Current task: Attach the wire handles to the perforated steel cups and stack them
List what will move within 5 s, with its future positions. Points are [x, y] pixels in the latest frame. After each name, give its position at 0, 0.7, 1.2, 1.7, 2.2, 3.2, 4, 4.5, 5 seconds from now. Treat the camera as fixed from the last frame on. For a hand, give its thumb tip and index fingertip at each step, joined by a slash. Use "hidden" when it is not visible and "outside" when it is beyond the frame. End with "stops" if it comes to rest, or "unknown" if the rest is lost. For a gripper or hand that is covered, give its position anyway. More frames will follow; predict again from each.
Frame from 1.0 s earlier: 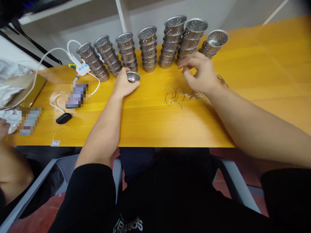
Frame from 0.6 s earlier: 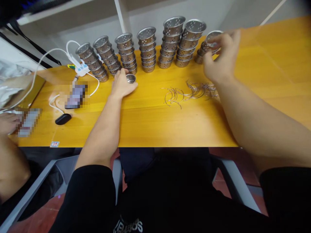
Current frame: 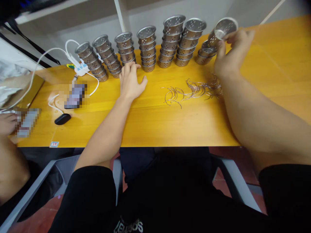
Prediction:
perforated steel cup: [224, 31] [158, 81] [157, 83] [156, 81] [152, 80] [152, 79] [161, 85] [163, 86] [163, 86]
curved wire handle: hidden hidden [192, 86] [195, 78] [196, 68] [186, 72] [166, 80] [163, 83] [163, 83]
left hand: [145, 79]/[140, 67] [164, 91]/[159, 67] [161, 93]/[157, 72] [161, 90]/[155, 67] [163, 89]/[155, 72] [161, 89]/[154, 72] [168, 96]/[162, 77] [170, 99]/[164, 78] [171, 103]/[164, 79]
right hand: [222, 45]/[221, 39] [177, 78]/[172, 62] [195, 88]/[198, 89] [196, 76]/[195, 77] [194, 61]/[187, 62] [184, 68]/[183, 66] [160, 81]/[170, 80] [158, 84]/[168, 79] [160, 82]/[169, 80]

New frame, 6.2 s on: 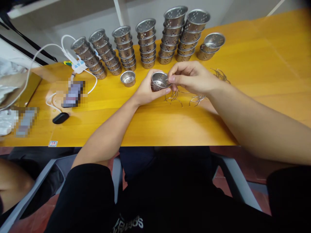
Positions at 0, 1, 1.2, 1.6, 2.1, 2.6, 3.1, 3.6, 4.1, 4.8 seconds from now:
perforated steel cup: [159, 82] [158, 81] [159, 82] [159, 81] [155, 78] [156, 77] [131, 65] [127, 70] [127, 71] [124, 74]
curved wire handle: [161, 83] [158, 84] [159, 84] [158, 84] [159, 78] [155, 80] hidden hidden hidden hidden
left hand: [167, 94]/[164, 73] [167, 91]/[162, 74] [167, 92]/[162, 75] [167, 92]/[162, 74] [164, 88]/[157, 69] [167, 84]/[158, 66] [142, 67]/[127, 57] [135, 71]/[126, 64] [137, 72]/[128, 67] [147, 74]/[144, 59]
right hand: [168, 82]/[169, 82] [161, 91]/[166, 85] [161, 92]/[166, 87] [160, 92]/[165, 87] [162, 85]/[163, 78] [160, 93]/[157, 85] [168, 78]/[169, 73] [168, 78]/[170, 73] [169, 75]/[171, 72] [205, 55]/[209, 43]

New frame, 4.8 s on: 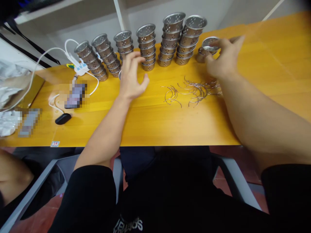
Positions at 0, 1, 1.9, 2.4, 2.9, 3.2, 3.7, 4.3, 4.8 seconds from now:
perforated steel cup: [210, 45] [216, 25] [157, 78] stops
curved wire handle: hidden hidden hidden [199, 80] [194, 74] [186, 71] [185, 70] stops
left hand: [148, 76]/[145, 61] [160, 89]/[163, 79] [161, 88]/[156, 65] [159, 90]/[156, 67] [160, 91]/[156, 68] [162, 89]/[157, 64] [165, 90]/[157, 71] [163, 93]/[156, 72] [161, 89]/[156, 70]
right hand: [205, 58]/[207, 46] [201, 50]/[208, 43] [200, 78]/[213, 73] [193, 73]/[200, 69] [198, 78]/[199, 77] [191, 72]/[189, 72] [185, 76]/[183, 71] [182, 71]/[180, 69] [182, 70]/[180, 69]

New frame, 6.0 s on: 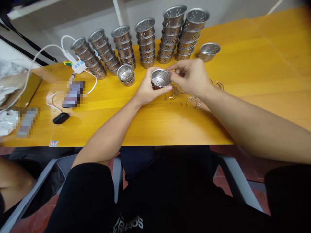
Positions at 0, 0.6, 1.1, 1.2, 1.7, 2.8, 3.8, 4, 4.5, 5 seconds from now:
perforated steel cup: [160, 79] [162, 82] [160, 81] [160, 81] [160, 81] [157, 78] [125, 64] [124, 65] [127, 66] [127, 66]
curved wire handle: [167, 72] [163, 78] [160, 82] [160, 82] [159, 83] [159, 80] hidden hidden hidden hidden
left hand: [169, 86]/[162, 67] [172, 90]/[163, 73] [167, 88]/[164, 73] [168, 91]/[164, 72] [166, 90]/[163, 73] [163, 86]/[158, 69] [134, 64]/[120, 56] [133, 63]/[121, 58] [137, 69]/[122, 57] unknown
right hand: [159, 76]/[165, 75] [157, 77]/[162, 76] [162, 80]/[169, 78] [161, 81]/[170, 77] [161, 85]/[170, 79] [164, 84]/[159, 80] [166, 79]/[164, 67] [168, 77]/[166, 70] [167, 78]/[166, 72] [167, 79]/[166, 73]

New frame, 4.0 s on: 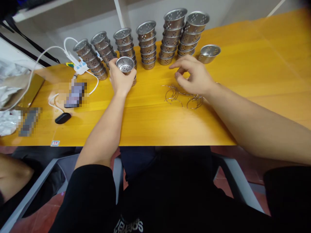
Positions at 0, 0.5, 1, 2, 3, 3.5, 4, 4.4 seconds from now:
perforated steel cup: [209, 54] [209, 54] [209, 54] [209, 53] [161, 82] stops
curved wire handle: hidden hidden hidden hidden hidden [196, 80] [196, 76] [197, 68]
left hand: [134, 64]/[123, 59] [138, 71]/[123, 58] unknown
right hand: [169, 79]/[167, 71] [168, 79]/[167, 74] [168, 80]/[167, 74] [207, 56]/[211, 44] [172, 85]/[167, 69] [198, 83]/[206, 83] [199, 77]/[197, 77] [197, 67]/[192, 68]

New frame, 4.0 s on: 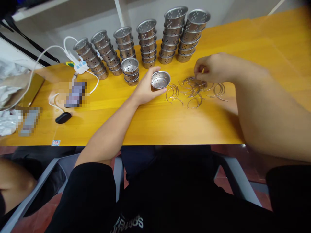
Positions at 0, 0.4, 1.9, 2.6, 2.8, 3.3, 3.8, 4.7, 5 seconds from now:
perforated steel cup: [160, 81] [160, 79] [155, 75] [160, 79] [161, 79] [162, 81] [159, 80] stops
curved wire handle: [196, 74] [198, 67] [195, 63] [168, 74] [166, 74] [163, 78] [160, 81] stops
left hand: [164, 89]/[160, 69] [165, 87]/[158, 66] [161, 83]/[156, 63] [165, 90]/[158, 70] [167, 92]/[160, 72] [170, 95]/[162, 73] [166, 91]/[162, 74] stops
right hand: [199, 76]/[197, 76] [198, 65]/[193, 67] [192, 62]/[189, 61] [161, 75]/[168, 75] [160, 75]/[167, 75] [158, 75]/[166, 74] [163, 83]/[166, 78] [159, 85]/[164, 81] [164, 81]/[165, 80]

